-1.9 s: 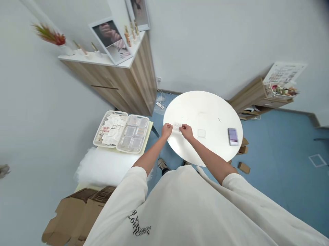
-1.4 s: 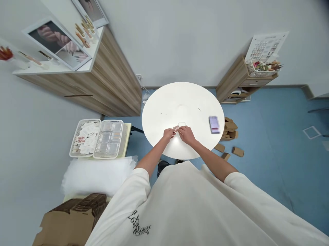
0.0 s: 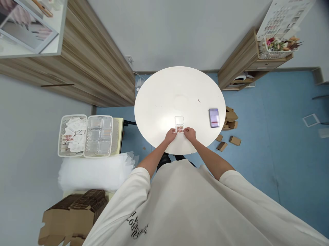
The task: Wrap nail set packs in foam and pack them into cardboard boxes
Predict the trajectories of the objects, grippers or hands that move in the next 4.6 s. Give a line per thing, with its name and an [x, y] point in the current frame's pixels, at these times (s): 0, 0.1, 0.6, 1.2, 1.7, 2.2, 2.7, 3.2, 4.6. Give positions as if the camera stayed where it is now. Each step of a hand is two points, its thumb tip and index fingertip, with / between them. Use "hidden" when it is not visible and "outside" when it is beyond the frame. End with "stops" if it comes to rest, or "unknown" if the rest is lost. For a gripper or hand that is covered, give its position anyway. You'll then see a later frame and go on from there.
white card of press-on nails: [179, 129] [179, 129] [180, 128] [180, 128] [179, 123] [179, 123] [179, 123] [178, 123] [156, 120]
small clear plastic case: [179, 124] [179, 124] [180, 125] [180, 124] [179, 122] [179, 123] [179, 123] [177, 123] [156, 120]
left hand: [177, 134]/[176, 130] [177, 134]/[176, 130] [176, 126]/[175, 122] [178, 122]/[174, 117] [178, 123]/[176, 117] [176, 129]/[175, 123] [173, 138]/[179, 128] [174, 138]/[177, 127] [151, 144]/[151, 132]
right hand: [185, 131]/[184, 131] [185, 131]/[183, 131] [186, 125]/[185, 121] [183, 121]/[184, 117] [186, 117]/[184, 116] [184, 124]/[183, 122] [184, 135]/[182, 127] [181, 136]/[180, 126] [165, 143]/[165, 133]

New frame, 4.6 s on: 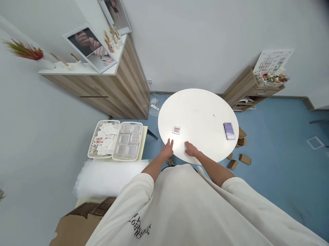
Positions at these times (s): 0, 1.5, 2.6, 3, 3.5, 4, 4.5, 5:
white foam sheet: [109, 178] [109, 178] [114, 175] [114, 175] [122, 176] [169, 164] [191, 137] [195, 135]
left hand: [173, 151]/[173, 140] [139, 197]/[138, 188] [137, 198]/[139, 187] [134, 196]/[135, 182] [148, 196]/[152, 182] [180, 179]/[186, 168] [201, 155]/[202, 149] [199, 154]/[201, 147]
right hand: [186, 151]/[185, 142] [144, 184]/[140, 179] [140, 181]/[138, 178] [136, 181]/[135, 177] [148, 168]/[153, 158] [176, 157]/[178, 156] [209, 139]/[209, 139] [214, 146]/[215, 141]

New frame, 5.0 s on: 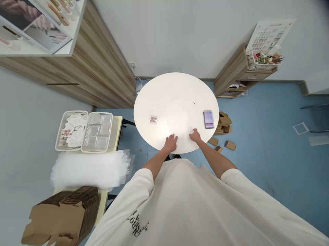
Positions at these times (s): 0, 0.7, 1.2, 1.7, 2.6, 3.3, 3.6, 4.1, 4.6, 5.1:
white card of press-on nails: [153, 120] [153, 120] hidden hidden hidden [177, 129] [177, 129] [175, 129] hidden hidden
small clear plastic case: [153, 120] [153, 120] [154, 119] [156, 122] [177, 128] [177, 129] [177, 129] [175, 129] stops
left hand: [174, 144]/[177, 137] [166, 139]/[169, 133] [152, 125]/[155, 117] [154, 125]/[157, 117] [176, 132]/[179, 126] [170, 133]/[174, 127] [174, 133]/[176, 125] [172, 132]/[173, 126] [171, 128]/[173, 124] [173, 135]/[177, 129]
right hand: [191, 135]/[193, 130] [182, 137]/[180, 130] [179, 136]/[177, 129] [180, 138]/[180, 132] [185, 140]/[182, 136] [185, 141]/[183, 139] [185, 140]/[183, 139] [185, 138]/[184, 139] [185, 132]/[185, 131] [186, 128]/[186, 127]

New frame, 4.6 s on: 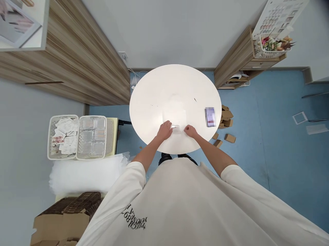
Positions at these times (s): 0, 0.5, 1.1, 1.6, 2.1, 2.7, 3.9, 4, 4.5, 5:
left hand: [172, 129]/[173, 125] [174, 136]/[177, 130] [171, 132]/[171, 125] [162, 132]/[167, 124] [166, 126]/[167, 125] [171, 126]/[176, 118] [175, 128]/[180, 121] [175, 128]/[180, 121] [174, 126]/[179, 119] [164, 126]/[161, 121]
right hand: [186, 132]/[186, 131] [188, 128]/[187, 127] [178, 135]/[174, 129] [178, 133]/[174, 129] [177, 125]/[175, 124] [178, 121]/[175, 119] [183, 124]/[187, 122] [183, 125]/[187, 122] [181, 124]/[182, 123] [178, 127]/[174, 123]

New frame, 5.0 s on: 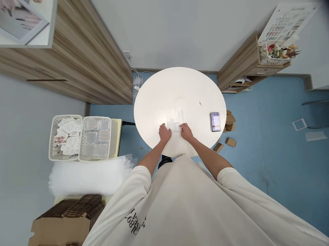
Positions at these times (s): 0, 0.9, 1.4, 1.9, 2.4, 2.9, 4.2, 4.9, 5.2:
white foam sheet: [175, 124] [178, 118] [179, 120] [179, 121] [179, 123] [178, 128] [177, 125] [167, 122] [159, 120]
left hand: [169, 129]/[166, 124] [178, 128]/[177, 126] [178, 128]/[181, 125] [176, 132]/[181, 127] [177, 133]/[181, 128] [174, 140]/[181, 134] [175, 136]/[176, 126] [165, 135]/[168, 124] [157, 134]/[160, 122]
right hand: [183, 130]/[179, 126] [184, 134]/[178, 128] [187, 138]/[181, 131] [186, 135]/[181, 130] [186, 136]/[181, 133] [184, 140]/[179, 136] [182, 125]/[182, 121] [173, 128]/[170, 122] [165, 129]/[162, 121]

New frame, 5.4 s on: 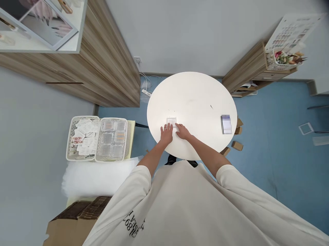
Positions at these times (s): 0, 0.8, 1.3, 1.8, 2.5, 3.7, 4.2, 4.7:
flat brown cardboard box blank: [69, 232] [69, 232] [69, 232] [69, 232] [83, 224] [80, 230] [82, 227] [81, 227]
left hand: [170, 135]/[173, 124] [186, 154]/[187, 143] [183, 176]/[181, 165] [141, 215]/[135, 206] [103, 244]/[96, 242] outside outside outside
right hand: [178, 132]/[176, 124] [198, 150]/[197, 143] [193, 167]/[190, 160] [152, 195]/[148, 187] [108, 238]/[103, 231] [101, 242]/[96, 237] [101, 238]/[105, 233] [99, 242]/[99, 232]

